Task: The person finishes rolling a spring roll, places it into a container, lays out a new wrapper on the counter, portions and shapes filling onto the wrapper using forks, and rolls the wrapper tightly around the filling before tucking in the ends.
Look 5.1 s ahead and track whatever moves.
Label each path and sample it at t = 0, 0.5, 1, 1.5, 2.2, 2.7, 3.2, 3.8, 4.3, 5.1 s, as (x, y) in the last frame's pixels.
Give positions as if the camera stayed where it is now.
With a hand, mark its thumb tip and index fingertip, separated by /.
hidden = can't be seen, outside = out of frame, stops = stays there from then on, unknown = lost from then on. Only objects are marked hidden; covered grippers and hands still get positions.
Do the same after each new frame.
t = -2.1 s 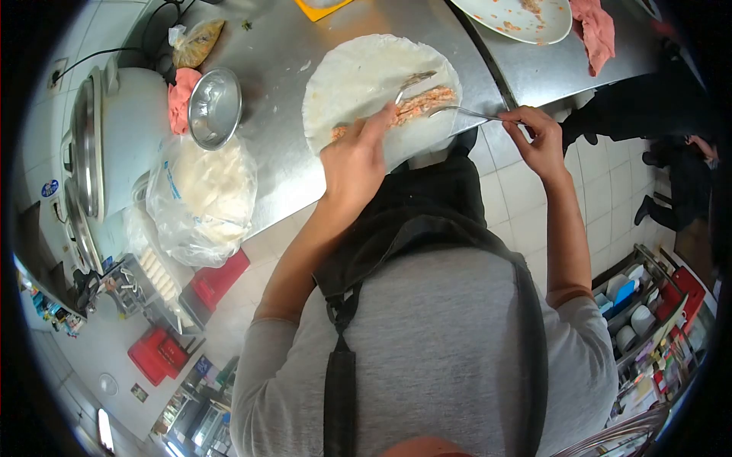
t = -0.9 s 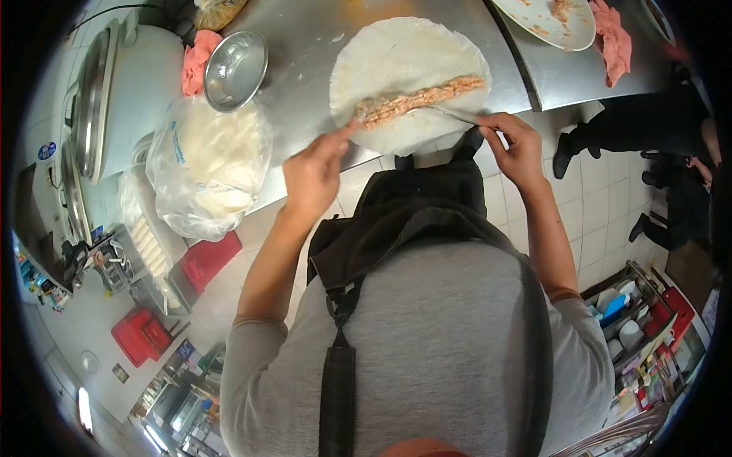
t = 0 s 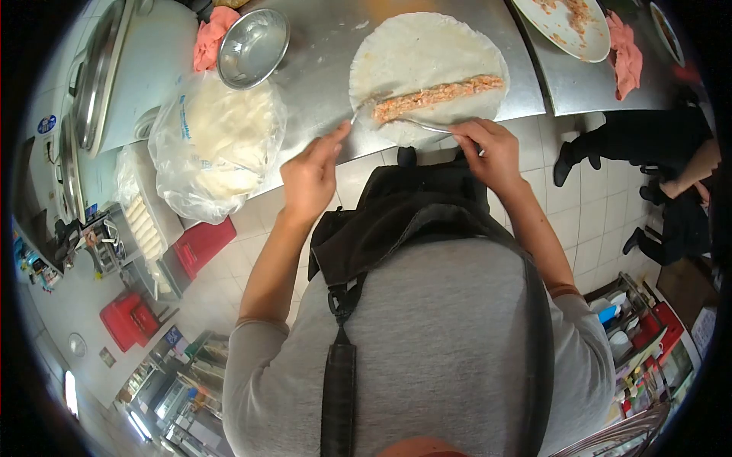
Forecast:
strip of orange minced filling: (438, 95) (436, 96) (438, 93) (473, 86) (425, 97) (438, 93) (435, 94) (444, 92) (417, 101) (432, 96)
metal spoon: (356, 114) (355, 129) (367, 111) (530, 18) outside stops
metal fork: (436, 128) (444, 123) (452, 120) (583, 49) (590, 44) stops
left hand: (334, 147)/(345, 125) (333, 162)/(348, 139) (345, 144)/(356, 123) (527, 26)/(527, 22) (492, 91)/(490, 76) (379, 136)/(393, 99) (385, 125)/(384, 98) (419, 113)/(419, 79) (488, 97)/(487, 73) (268, 32)/(283, 2)
right hand: (458, 137)/(455, 131) (466, 134)/(464, 128) (476, 128)/(474, 123) (605, 71)/(604, 68) (511, 83)/(502, 65) (517, 78)/(511, 63) (505, 75)/(507, 73) (506, 78)/(506, 71) (496, 92)/(494, 72) (489, 89)/(493, 71)

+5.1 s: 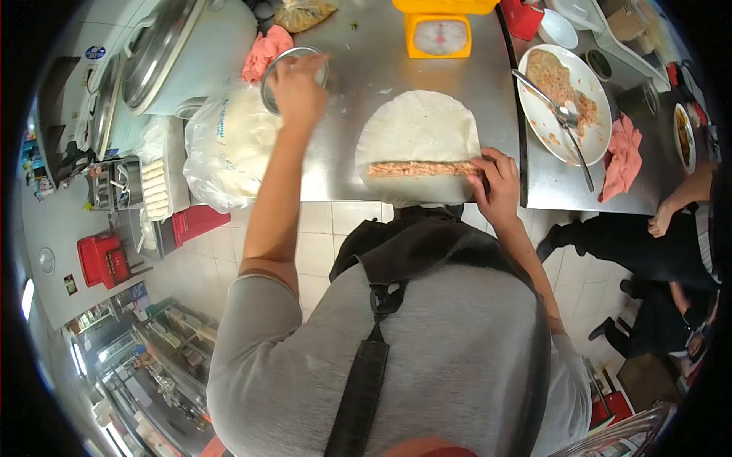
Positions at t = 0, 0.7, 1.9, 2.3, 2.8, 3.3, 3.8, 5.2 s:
left hand: (309, 78)/(328, 55) (269, 65)/(285, 68) (452, 165)/(475, 148) (447, 140)/(463, 119) (429, 129)/(440, 108) (395, 129)/(410, 98) (396, 149)/(409, 114) (402, 129)/(408, 92)

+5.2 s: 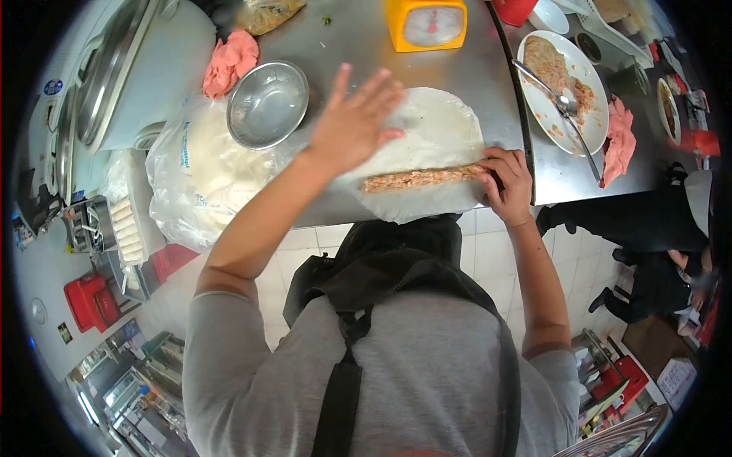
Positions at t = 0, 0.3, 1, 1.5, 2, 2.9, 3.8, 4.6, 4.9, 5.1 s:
left hand: (399, 135)/(402, 91) (380, 134)/(387, 93) (369, 178)/(373, 143) (278, 107)/(273, 93) (317, 129)/(333, 116) (335, 206)/(351, 178) (354, 188)/(364, 181) (357, 142)/(362, 143) (366, 128)/(374, 130) (339, 166)/(356, 161)
right hand: (477, 174)/(483, 165) (480, 173)/(484, 165) (479, 171)/(485, 158) (476, 172)/(490, 147) (477, 172)/(489, 150) (479, 171)/(489, 150) (374, 211)/(379, 207) (362, 217)/(364, 193) (357, 212)/(366, 188) (353, 206)/(369, 183)

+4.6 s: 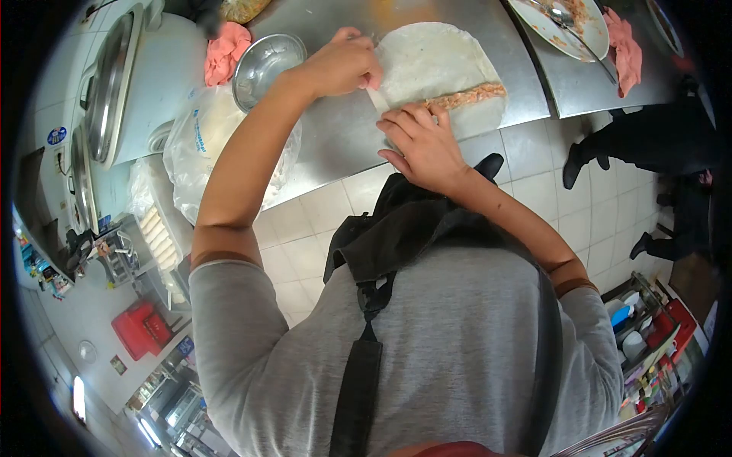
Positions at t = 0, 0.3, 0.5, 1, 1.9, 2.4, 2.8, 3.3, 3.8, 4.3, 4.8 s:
left hand: (363, 86)/(368, 85) (369, 70)/(376, 70) (350, 109)/(366, 100) (369, 110)/(384, 83) (361, 118)/(367, 87) (386, 139)/(384, 134) (389, 160)/(397, 141) (396, 153)/(399, 143) (405, 157)/(405, 144) (399, 142)/(400, 137) (402, 141)/(400, 131)
right hand: (384, 154)/(381, 128) (377, 148)/(381, 122) (372, 142)/(383, 117) (371, 141)/(386, 121) (485, 81)/(476, 70) (508, 98)/(504, 85) (510, 112)/(507, 101) (496, 136)/(490, 119) (493, 124)/(494, 115) (500, 125)/(501, 107) (490, 115)/(494, 109)

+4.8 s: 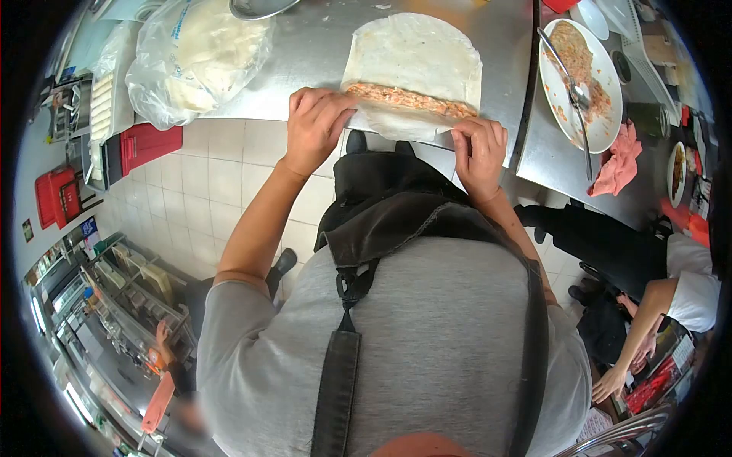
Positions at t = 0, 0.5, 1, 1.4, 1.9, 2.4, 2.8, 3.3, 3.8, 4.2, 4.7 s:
round white spring roll wrapper: (412, 78) (413, 68) (411, 64) (415, 63) (413, 61) (415, 63) stops
strip of orange minced filling: (409, 99) (450, 104) hidden hidden hidden hidden hidden hidden hidden hidden hidden
left hand: (352, 114)/(354, 103) (349, 95)/(347, 90) (352, 65)/(346, 60) (346, 64)/(356, 65) (333, 76)/(349, 61) (356, 85)/(360, 50) (353, 83)/(352, 32) (384, 92)/(395, 35) (390, 97)/(412, 40) (411, 98)/(432, 39) (419, 106)/(441, 41)
right hand: (450, 135)/(457, 132) (467, 123)/(471, 119) (474, 91)/(479, 86) (476, 87)/(470, 83) (487, 116)/(484, 102) (469, 115)/(473, 93) (466, 111)/(475, 82) (452, 110)/(453, 75) (445, 109)/(440, 72) (433, 100)/(430, 62) (432, 105)/(426, 63)

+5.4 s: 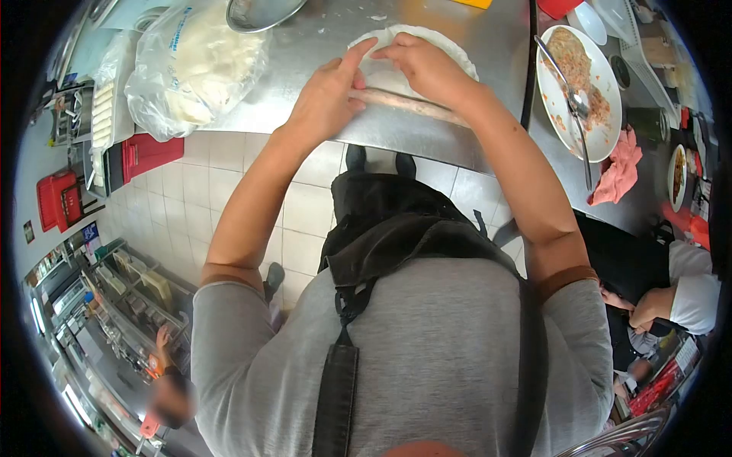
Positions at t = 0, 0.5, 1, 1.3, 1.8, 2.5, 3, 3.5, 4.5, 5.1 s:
round white spring roll wrapper: (409, 80) (411, 83) (411, 77) (412, 78) (411, 77) (407, 69) (406, 71) (408, 68) (415, 64) (417, 61)
left hand: (359, 105)/(375, 43) (377, 109)/(393, 49) (393, 113)/(412, 49) (386, 112)/(403, 46) (369, 109)/(383, 42) (368, 77)/(381, 27) (382, 106)/(406, 61) (397, 100)/(425, 54) (395, 89)/(408, 30) (379, 79)/(395, 20)
right hand: (398, 67)/(377, 58) (395, 56)/(384, 51) (420, 122)/(409, 78) (427, 119)/(421, 76) (436, 126)/(429, 81) (446, 99)/(445, 80) (416, 118)/(411, 93) (421, 110)/(413, 90) (410, 96)/(405, 71) (395, 88)/(391, 66)

